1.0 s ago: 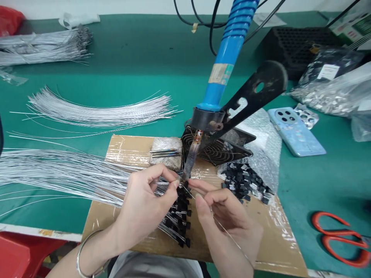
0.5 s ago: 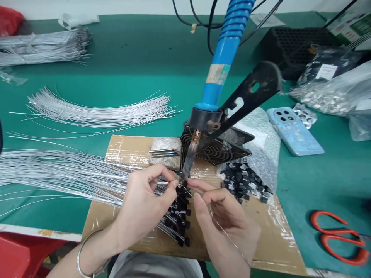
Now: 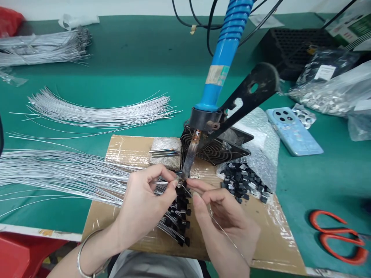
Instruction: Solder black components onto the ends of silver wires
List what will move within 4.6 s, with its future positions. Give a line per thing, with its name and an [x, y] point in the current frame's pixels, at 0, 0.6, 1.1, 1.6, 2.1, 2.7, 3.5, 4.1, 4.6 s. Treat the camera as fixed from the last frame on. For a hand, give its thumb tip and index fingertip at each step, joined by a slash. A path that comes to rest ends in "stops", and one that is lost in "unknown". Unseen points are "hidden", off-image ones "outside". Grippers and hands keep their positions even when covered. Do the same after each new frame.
right hand: [194, 196]/[197, 209] [193, 196]/[197, 208] [192, 197]/[196, 209] [191, 195]/[194, 208] [190, 196]/[194, 208] [190, 196]/[193, 206] [190, 196]/[192, 205] stops

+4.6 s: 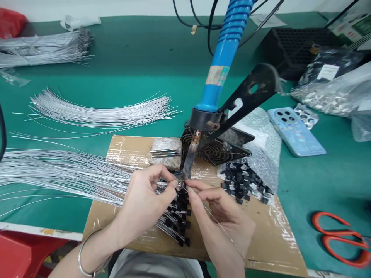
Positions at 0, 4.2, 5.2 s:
light blue smartphone: [296, 132] [296, 132] [286, 135]
left hand: [176, 182]/[176, 189] [130, 128]/[129, 125] [129, 123]/[127, 125]
right hand: [190, 191]/[192, 204] [298, 208]/[266, 203] [275, 149]/[289, 145]

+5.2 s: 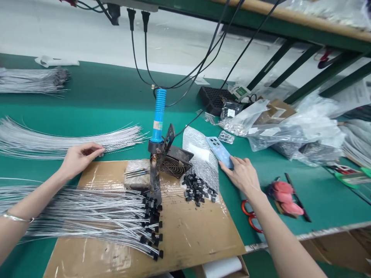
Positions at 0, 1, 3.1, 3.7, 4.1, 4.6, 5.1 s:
light blue smartphone: [221, 153] hidden [226, 149] [225, 161] [230, 167] [225, 169] [226, 168]
left hand: [107, 151]/[104, 152] [100, 150]/[98, 152] [99, 149]/[96, 151] [98, 149]/[95, 150] [97, 149]/[95, 149] [95, 151]/[93, 149] [98, 150]/[94, 150]

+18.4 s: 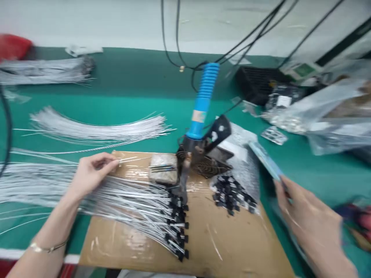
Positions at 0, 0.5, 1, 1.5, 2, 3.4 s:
light blue smartphone: [269, 165] [259, 171] stops
short piece of solder wire: [214, 244] [214, 244] [203, 248] [191, 252] [196, 247] hidden
single silver wire: [74, 162] [63, 170] [52, 188] [64, 197] [79, 192] [106, 202]
left hand: [121, 163]/[117, 164] [114, 172]/[113, 177] [97, 218]/[94, 228] [126, 223]/[125, 231] [140, 227]/[139, 235] [161, 213]/[159, 223]

